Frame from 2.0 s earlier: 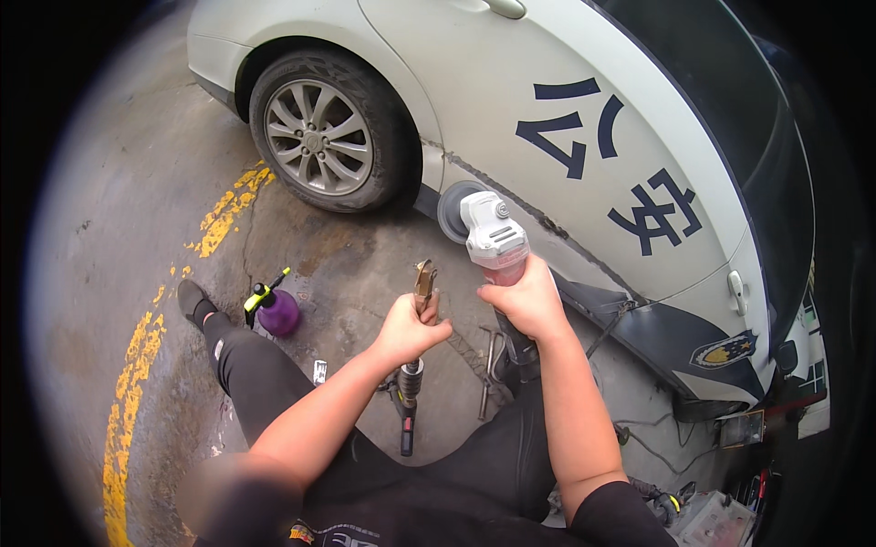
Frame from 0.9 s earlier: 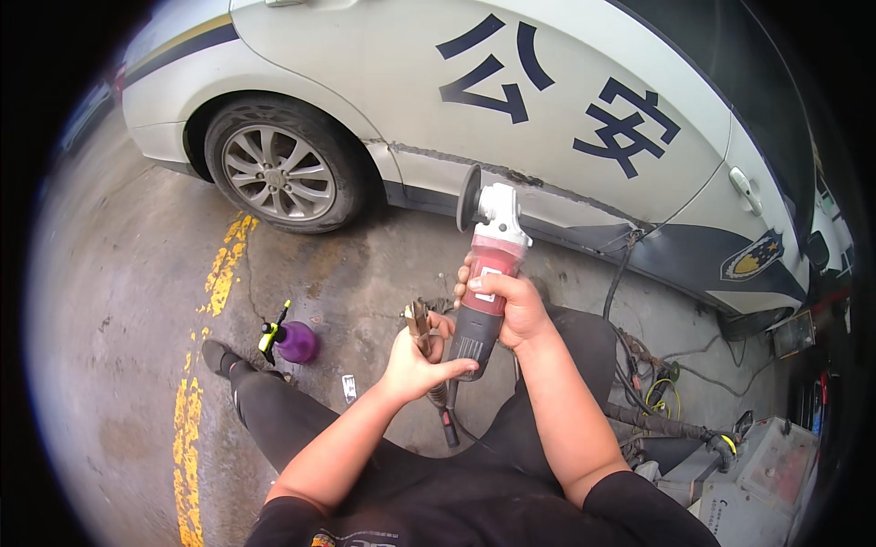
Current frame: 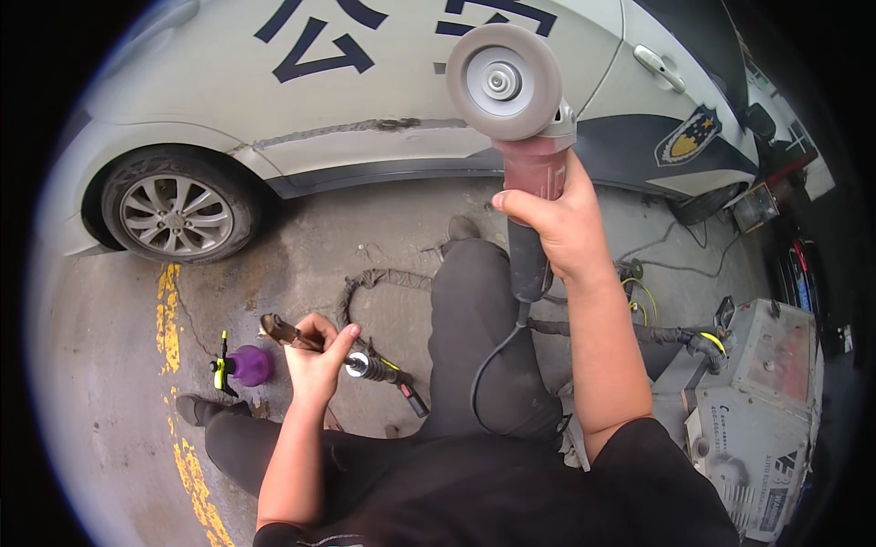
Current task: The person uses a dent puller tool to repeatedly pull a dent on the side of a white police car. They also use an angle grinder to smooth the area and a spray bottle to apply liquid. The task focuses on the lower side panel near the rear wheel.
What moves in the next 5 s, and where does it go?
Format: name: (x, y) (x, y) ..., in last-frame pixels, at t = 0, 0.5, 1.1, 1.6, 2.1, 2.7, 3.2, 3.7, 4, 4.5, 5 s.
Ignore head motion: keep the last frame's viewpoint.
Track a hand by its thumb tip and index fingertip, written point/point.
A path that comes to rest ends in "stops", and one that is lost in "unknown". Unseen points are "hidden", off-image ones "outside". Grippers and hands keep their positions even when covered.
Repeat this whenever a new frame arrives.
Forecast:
red and grey angle grinder: (528, 161) (544, 261) (509, 382) hidden hidden hidden hidden hidden hidden hidden hidden
slide hammer dent puller: (342, 358) (333, 364) (334, 380) (349, 385) (375, 352) (387, 311) (362, 230) (358, 267) (356, 261) stops
left hand: (356, 328)/(333, 344) (311, 333)/(295, 354) (301, 355)/(290, 378) (338, 362)/(335, 375) (387, 348)/(369, 315) (427, 372)/(426, 381) (388, 370)/(390, 390) (410, 390)/(414, 408) (405, 384)/(414, 404) stops
right hand: (500, 198)/(519, 154) (538, 285)/(548, 263) (502, 395)/(506, 392) (517, 389)/(525, 387) (456, 355)/(451, 319) (356, 285)/(366, 311) (353, 175)/(354, 224) (344, 224)/(343, 254) (343, 216)/(343, 247) stops

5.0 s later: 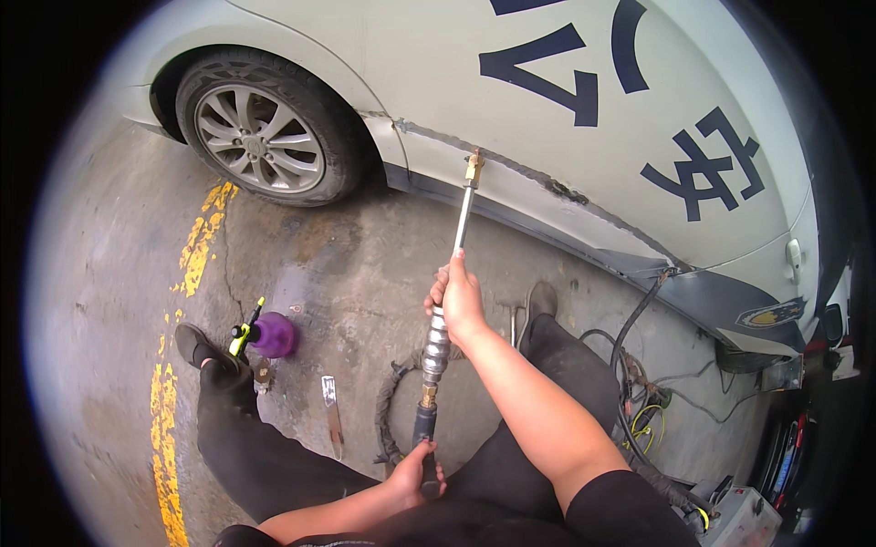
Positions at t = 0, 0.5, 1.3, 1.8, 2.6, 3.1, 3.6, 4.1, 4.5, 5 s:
slide hammer dent puller: (448, 301) (449, 312) (447, 298) (432, 308) (427, 294) (425, 296) (423, 297) stops
left hand: (437, 445)/(434, 457) (449, 468)/(447, 471) (443, 464)/(440, 468) (442, 469)/(439, 473) (430, 452)/(430, 461) (432, 450)/(429, 462) (433, 464)/(436, 467) (431, 466)/(431, 469) (432, 458)/(435, 461) (424, 456)/(425, 458)
right hand: (454, 253)/(442, 283) (434, 285)/(437, 290) (433, 259)/(455, 270) (413, 264)/(430, 279) (407, 249)/(420, 262) (402, 272)/(415, 280) (397, 279)/(412, 287) (390, 279)/(407, 290) (399, 232)/(422, 243) (403, 230)/(415, 247)

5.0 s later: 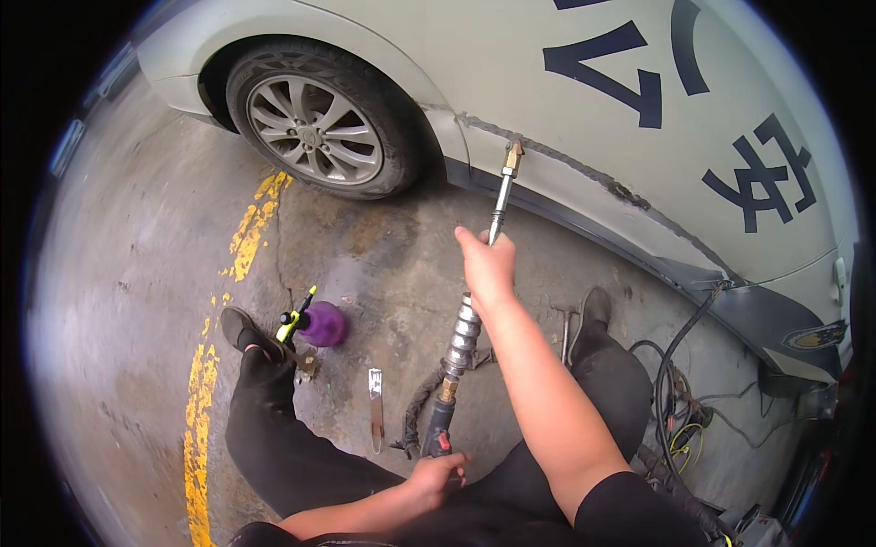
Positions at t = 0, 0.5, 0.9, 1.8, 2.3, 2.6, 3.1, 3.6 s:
slide hammer dent puller: (475, 294) (447, 292) (455, 282) (453, 280) (452, 282) (449, 288) stops
left hand: (465, 457)/(466, 459) (462, 455)/(456, 460) (456, 447)/(457, 451) (449, 435)/(449, 445) (462, 445)/(454, 452) (460, 447)/(453, 454) stops
right hand: (463, 226)/(476, 244) (434, 236)/(460, 251) (438, 225)/(461, 237) (437, 221)/(459, 236) (426, 269)/(438, 276) (428, 272)/(438, 278) stops

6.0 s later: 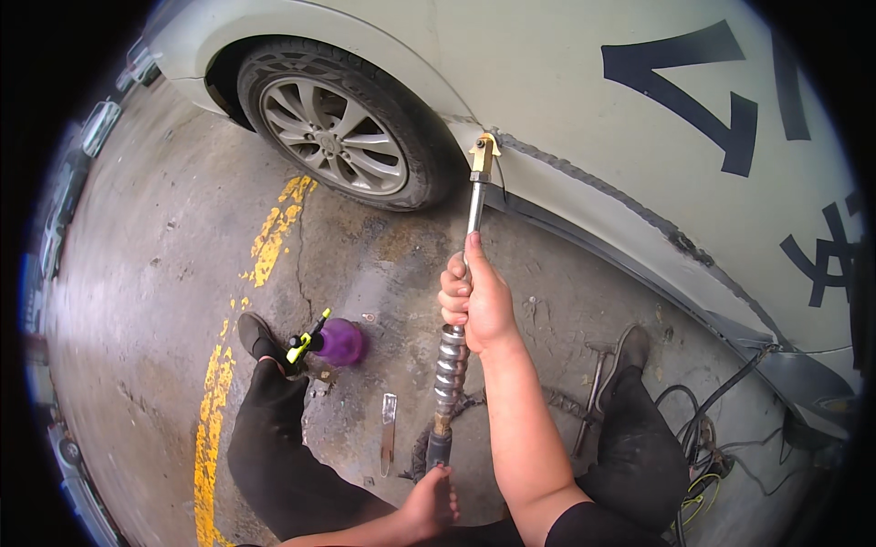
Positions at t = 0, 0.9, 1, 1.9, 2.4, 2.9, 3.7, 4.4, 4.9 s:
slide hammer dent puller: (460, 308) (459, 312) (459, 314) (461, 317) (454, 331) (460, 318) stops
left hand: (449, 470)/(450, 486) (464, 482)/(453, 489) (466, 484)/(456, 490) (469, 484)/(465, 487) (467, 494)/(458, 499) (463, 487)/(454, 493) (459, 485)/(455, 489) (448, 470)/(447, 481) (448, 469)/(449, 487)
right hand: (470, 238)/(461, 275) (443, 289)/(451, 286) (448, 319)/(451, 312) (442, 273)/(453, 271) (443, 294)/(466, 299) (446, 278)/(474, 284) (444, 272)/(471, 279) unknown

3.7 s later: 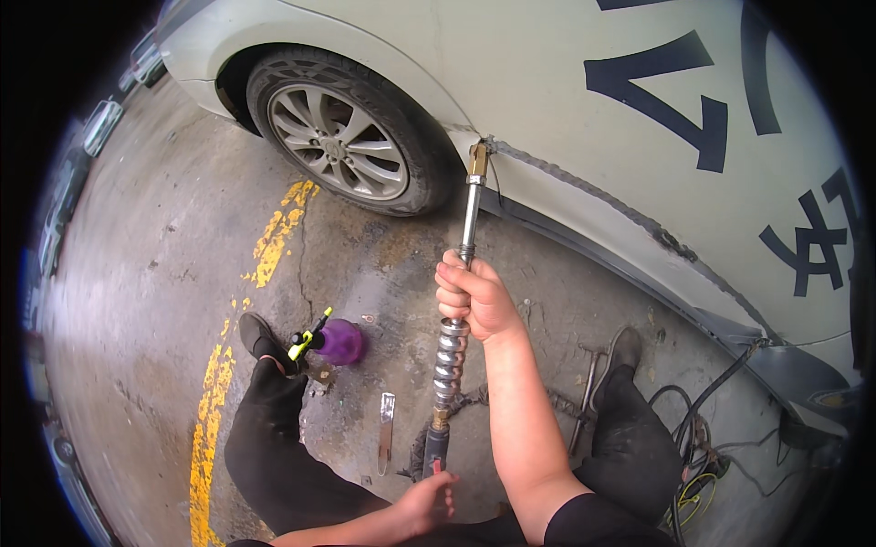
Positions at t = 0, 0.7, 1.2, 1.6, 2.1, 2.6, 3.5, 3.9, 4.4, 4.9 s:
left hand: (456, 479)/(452, 484) (445, 465)/(444, 476) (446, 463)/(446, 482) (446, 465)/(445, 480) (447, 466)/(444, 478) (446, 466)/(445, 480) (448, 462)/(442, 477) (457, 472)/(444, 483) (457, 476)/(445, 484) (461, 482)/(451, 488)

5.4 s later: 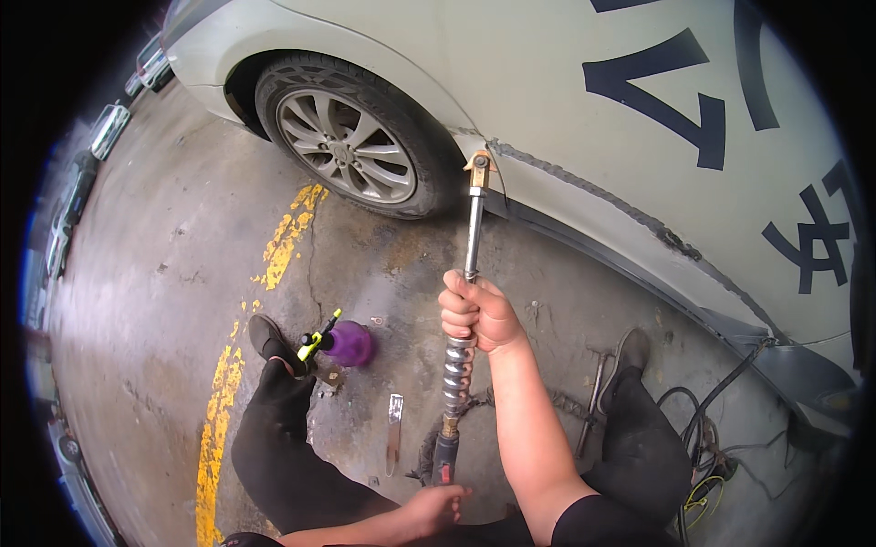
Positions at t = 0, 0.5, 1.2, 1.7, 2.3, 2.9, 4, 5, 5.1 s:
slide hammer dent puller: (463, 321) (461, 325) (598, 452) (575, 380) (547, 363) (542, 352) (539, 354) stops
left hand: (468, 491)/(461, 496) (467, 488)/(460, 493) (485, 540)/(477, 545) (512, 511)/(498, 515) (496, 493)/(484, 504) (489, 488)/(481, 501) (486, 490)/(481, 500) (486, 502)/(477, 508) (485, 502)/(476, 509)
right hand: (464, 280)/(475, 298) (441, 281)/(463, 299) (620, 432)/(629, 444) (570, 341)/(587, 351) (535, 325)/(549, 337) (530, 317)/(542, 329) (520, 342)/(529, 352) (529, 323)/(538, 323) (517, 346)/(526, 347)

